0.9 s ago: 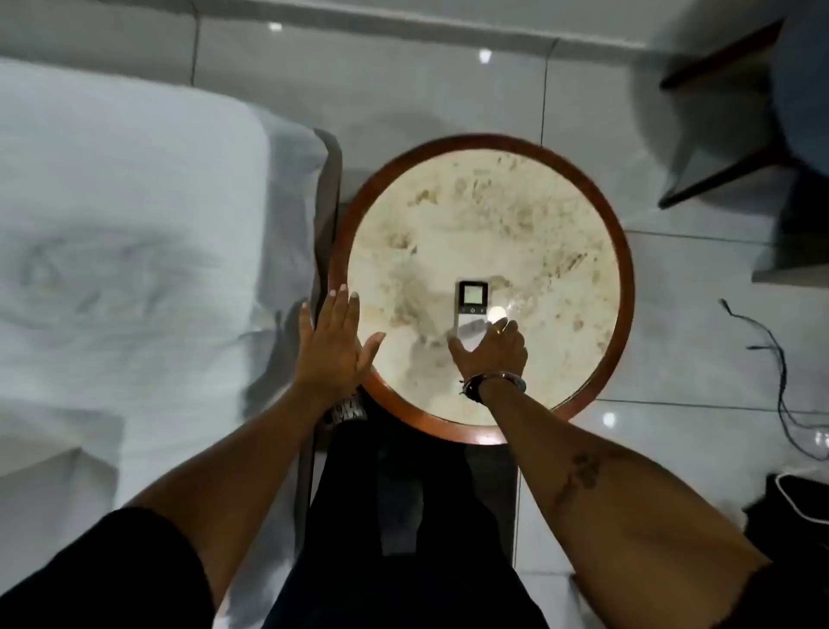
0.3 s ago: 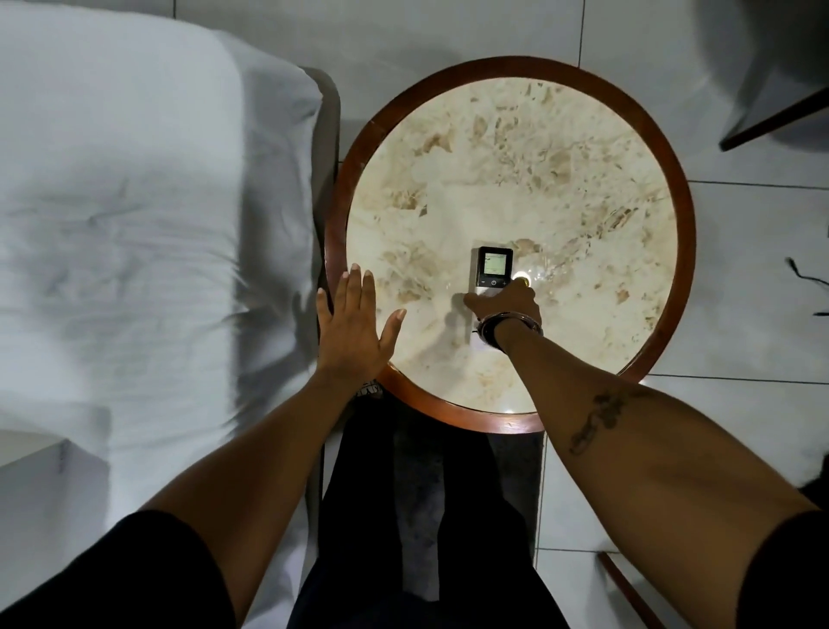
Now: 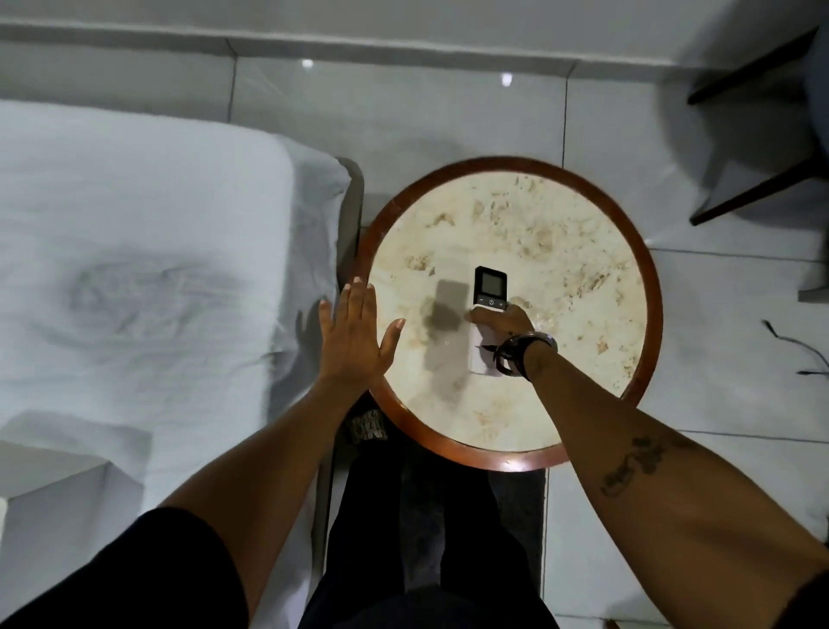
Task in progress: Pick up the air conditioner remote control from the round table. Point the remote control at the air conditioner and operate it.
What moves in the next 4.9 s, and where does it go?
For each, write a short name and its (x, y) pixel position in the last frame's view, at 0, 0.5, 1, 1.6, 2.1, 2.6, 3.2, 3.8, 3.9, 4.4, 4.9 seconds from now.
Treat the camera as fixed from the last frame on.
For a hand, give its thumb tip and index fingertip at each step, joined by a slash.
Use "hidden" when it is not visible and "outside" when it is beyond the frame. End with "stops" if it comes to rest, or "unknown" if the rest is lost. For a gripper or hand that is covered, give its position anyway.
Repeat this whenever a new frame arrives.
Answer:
white air conditioner remote with black display: (488, 322) outside hidden hidden hidden hidden hidden hidden hidden hidden hidden
left hand: (398, 317)/(367, 288) outside unknown
right hand: (467, 314)/(474, 314) outside unknown

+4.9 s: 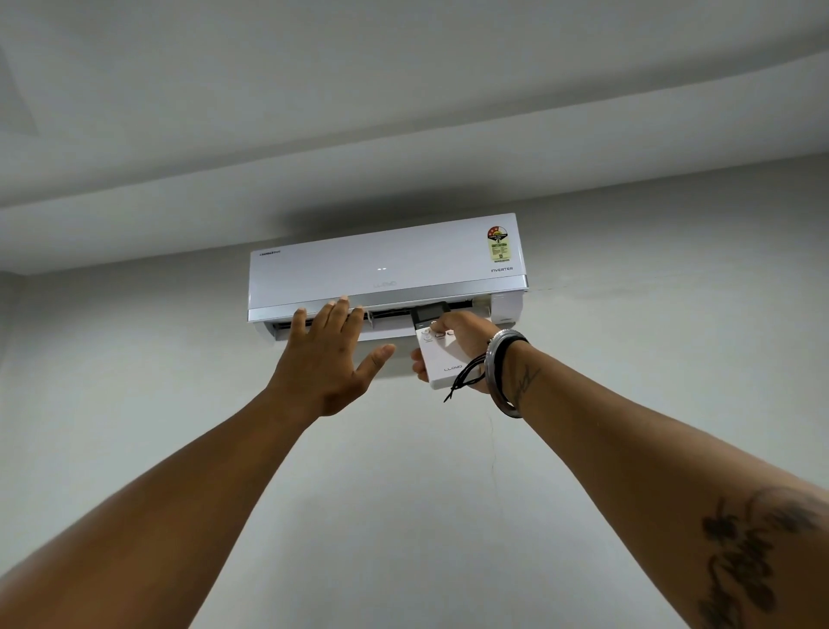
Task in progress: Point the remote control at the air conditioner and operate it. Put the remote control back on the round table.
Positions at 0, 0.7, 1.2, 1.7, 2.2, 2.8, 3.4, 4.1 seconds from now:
white air conditioner remote with black display: (440, 345) (438, 348) (441, 349) (433, 351) (443, 369) outside hidden hidden
left hand: (386, 347)/(359, 308) (374, 343)/(344, 306) (376, 347)/(345, 312) (373, 351)/(343, 315) (374, 358)/(344, 322) outside outside unknown
right hand: (434, 337)/(424, 346) (432, 341)/(422, 346) (436, 341)/(427, 348) (402, 334)/(413, 353) (415, 365)/(448, 346) outside unknown

